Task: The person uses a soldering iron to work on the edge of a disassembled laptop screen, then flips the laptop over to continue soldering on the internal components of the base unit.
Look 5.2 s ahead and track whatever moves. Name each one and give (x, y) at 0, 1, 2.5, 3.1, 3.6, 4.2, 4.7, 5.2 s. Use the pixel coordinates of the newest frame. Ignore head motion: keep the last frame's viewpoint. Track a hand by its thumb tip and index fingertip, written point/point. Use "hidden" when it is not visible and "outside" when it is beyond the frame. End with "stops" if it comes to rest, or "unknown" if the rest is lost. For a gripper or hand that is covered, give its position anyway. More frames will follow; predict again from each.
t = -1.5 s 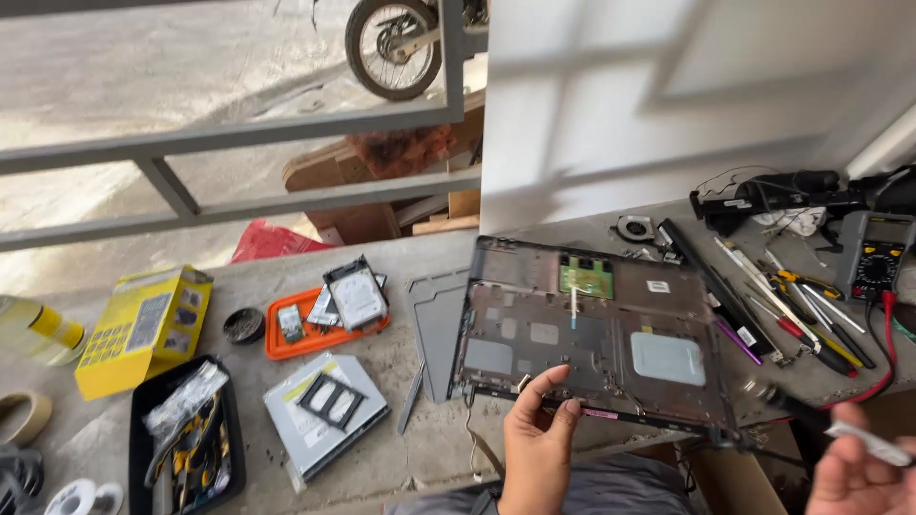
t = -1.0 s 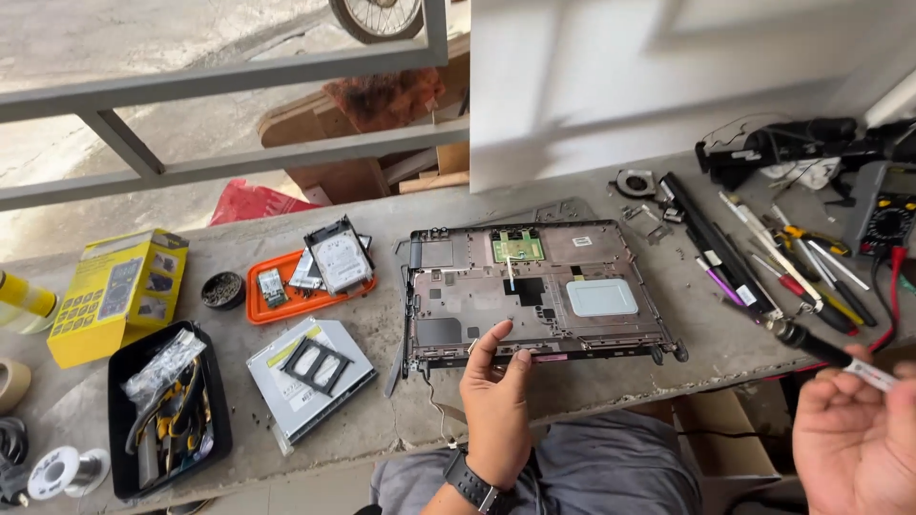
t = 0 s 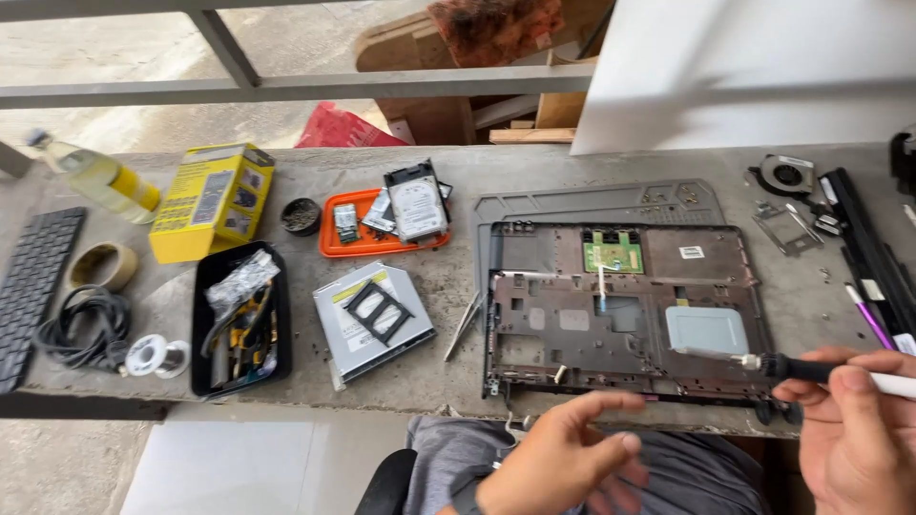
white and black soldering iron: (836, 375) (724, 348) (585, 325) (552, 319) (561, 315) (566, 314) (572, 310) (575, 306)
metal tweezers: (462, 328) (444, 304) (464, 321) stops
left hand: (636, 442)/(642, 415) (439, 325)/(433, 328) (478, 331)/(485, 322) stops
right hand: (849, 373)/(857, 366) (721, 343)/(737, 333) (568, 321)/(590, 311) (540, 325)/(549, 306) (546, 320)/(560, 310) (552, 317)/(565, 311) (557, 311)/(572, 304) (560, 309)/(574, 300)

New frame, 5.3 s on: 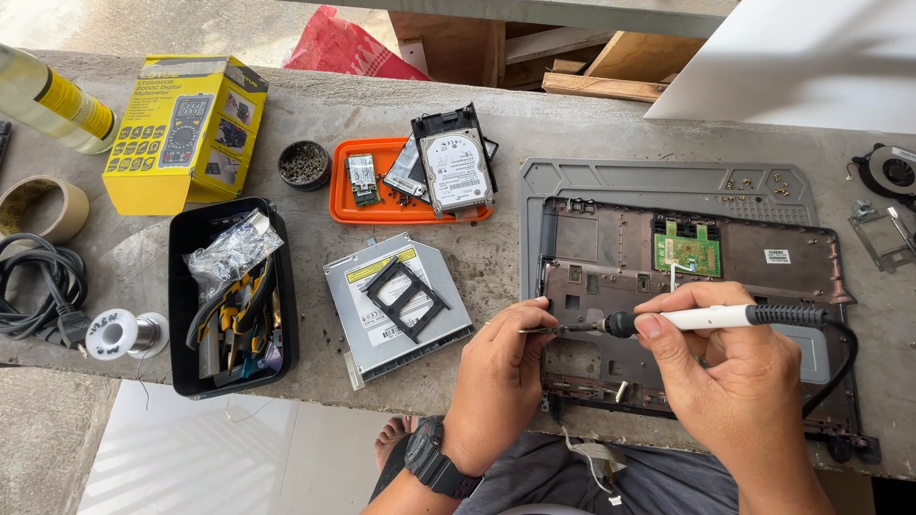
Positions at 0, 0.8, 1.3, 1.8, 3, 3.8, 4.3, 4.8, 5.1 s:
white and black soldering iron: (666, 320) (676, 312) (677, 313) (678, 314) outside outside (692, 323) (669, 331) (653, 333)
metal tweezers: (540, 330) (540, 330) (542, 331) (541, 328) (727, 153) (682, 167) (507, 314) (530, 337) (531, 336)
left hand: (536, 330)/(550, 325) (537, 330)/(551, 326) (537, 329)/(551, 325) (542, 329)/(551, 324) (719, 174)/(721, 171) (675, 185)/(685, 184) (515, 318)/(520, 307) (531, 337)/(540, 327) (530, 336)/(542, 327)
right hand: (645, 320)/(663, 312) (655, 309)/(673, 305) (655, 312)/(676, 305) (656, 312)/(677, 304) outside outside (674, 321)/(688, 313) (650, 327)/(664, 321) (636, 329)/(650, 322)

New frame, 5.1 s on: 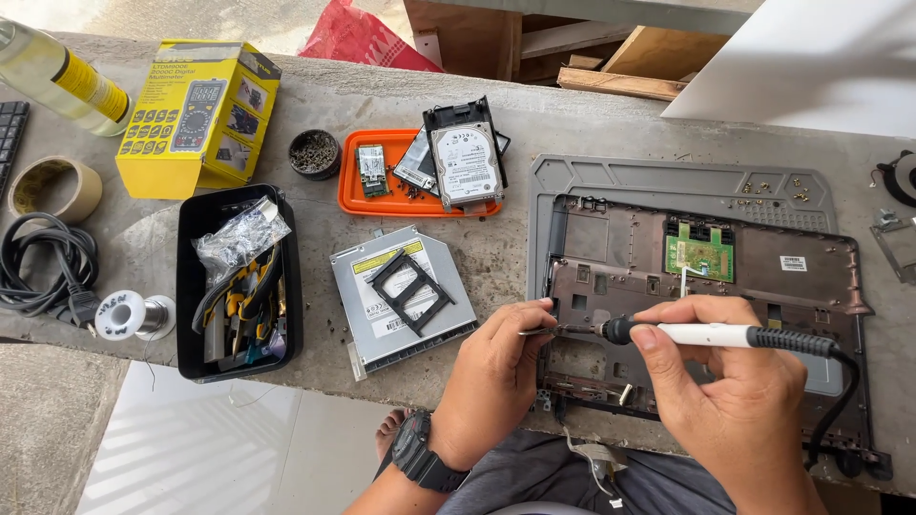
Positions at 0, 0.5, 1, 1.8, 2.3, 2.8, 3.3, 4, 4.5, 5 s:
white and black soldering iron: (663, 333) (647, 326) (652, 323) (656, 321) (662, 320) (662, 320) (657, 321) (695, 316) (756, 338) outside
metal tweezers: (537, 332) (541, 331) (543, 330) (542, 331) (544, 332) (544, 330) (543, 329) (537, 326) (541, 336) (588, 282)
left hand: (536, 332)/(548, 323) (536, 331)/(549, 324) (536, 332)/(550, 325) (537, 332)/(551, 325) (537, 332)/(551, 326) (538, 332)/(550, 326) (540, 332)/(551, 325) (538, 331)/(546, 325) (539, 335)/(551, 332) (589, 285)/(604, 276)
right hand: (644, 328)/(659, 322) (626, 327)/(646, 325) (631, 324)/(653, 320) (637, 324)/(648, 316) (644, 321)/(659, 313) (643, 321)/(659, 313) (639, 323)/(652, 317) (673, 315)/(691, 308) (737, 330)/(750, 330) outside

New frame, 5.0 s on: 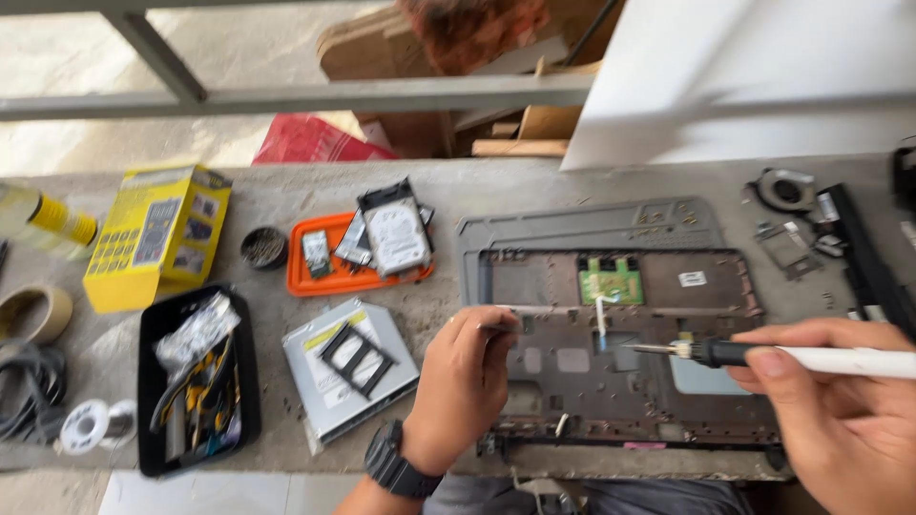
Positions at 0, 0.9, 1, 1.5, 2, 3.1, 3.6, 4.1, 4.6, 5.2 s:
white and black soldering iron: (780, 358) outside (906, 403) (882, 404) (779, 423) (774, 424) (779, 418) stops
metal tweezers: (501, 329) (619, 193) (615, 206) (469, 364) (590, 406) (649, 410) stops
left hand: (503, 331)/(512, 322) (614, 209)/(618, 211) (612, 224)/(619, 224) (487, 372)/(491, 362) (595, 412)/(602, 401) (649, 414)/(655, 408) stops
right hand: (764, 345)/(767, 346) outside (892, 392)/(892, 387) (827, 388)/(861, 374) (754, 404)/(778, 403) (749, 411)/(776, 407) (754, 407)/(782, 413) stops

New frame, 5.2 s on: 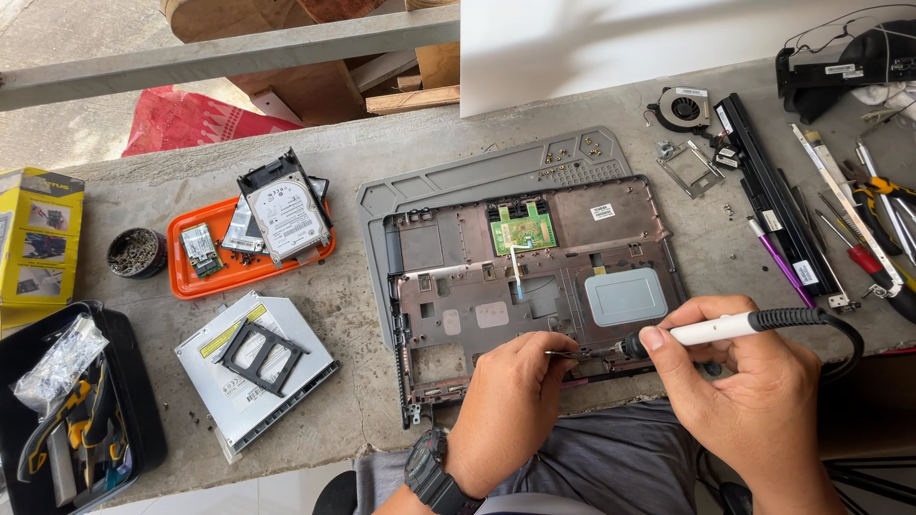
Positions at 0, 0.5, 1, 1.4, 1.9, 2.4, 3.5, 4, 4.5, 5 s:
white and black soldering iron: (673, 336) (676, 334) (678, 333) (682, 334) (804, 332) (816, 327) (669, 346) (666, 346) (660, 341) (668, 337)
metal tweezers: (565, 355) (565, 355) (566, 353) (564, 354) (554, 287) (550, 152) (538, 350) (548, 348) stops
left hand: (564, 359)/(569, 352) (565, 359)/(570, 351) (565, 358)/(569, 350) (566, 358)/(571, 349) (561, 300)/(567, 293) (552, 169)/(552, 163) (540, 360)/(546, 352) (547, 358)/(552, 351) stops
right hand: (652, 328)/(674, 333) (654, 327)/(678, 330) (657, 328)/(680, 329) (663, 328)/(685, 327) (778, 316)/(810, 313) (788, 314)/(827, 310) (647, 336)/(668, 336) (643, 336)/(664, 334) (639, 333)/(660, 335) (647, 331)/(668, 334)

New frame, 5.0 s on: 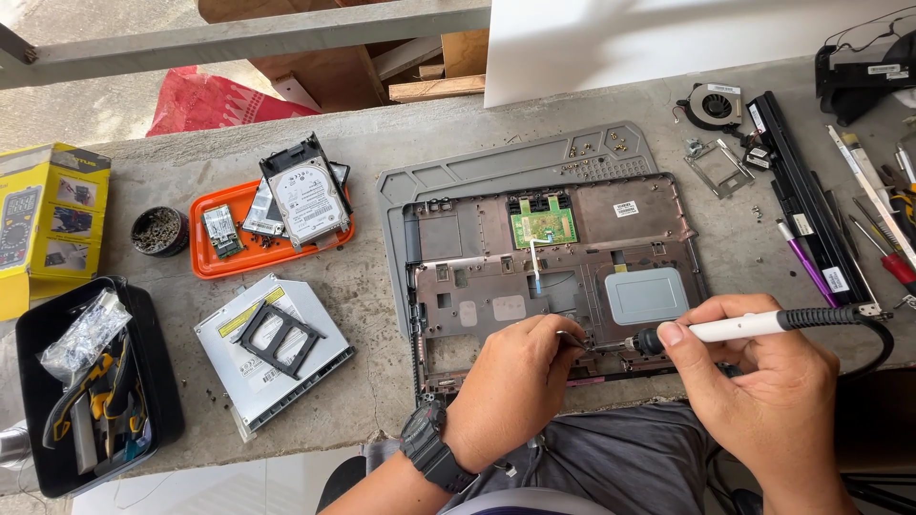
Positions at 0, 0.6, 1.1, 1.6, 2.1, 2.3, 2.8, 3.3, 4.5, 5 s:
white and black soldering iron: (693, 333) (689, 334) (699, 329) (698, 329) (697, 330) (702, 330) (768, 332) (830, 332) (748, 345) (793, 374)
metal tweezers: (571, 339) (574, 340) (574, 340) (575, 340) (573, 341) (573, 339) (564, 326) (546, 134) (565, 349) (574, 364)
left hand: (569, 348)/(574, 343) (567, 348)/(574, 342) (569, 349)/(577, 342) (568, 349)/(577, 343) (569, 348)/(578, 341) (570, 349)/(578, 341) (570, 335)/(571, 328) (550, 152)/(549, 151) (576, 364)/(578, 353) (586, 379)/(589, 364)
right hand: (671, 326)/(692, 330) (667, 328)/(687, 329) (676, 325)/(697, 325) (676, 326)/(697, 326) (676, 326)/(696, 325) (679, 325)/(699, 324) (745, 319)/(780, 318) (802, 317)/(830, 316) (726, 330)/(738, 338) (766, 367)/(789, 373)

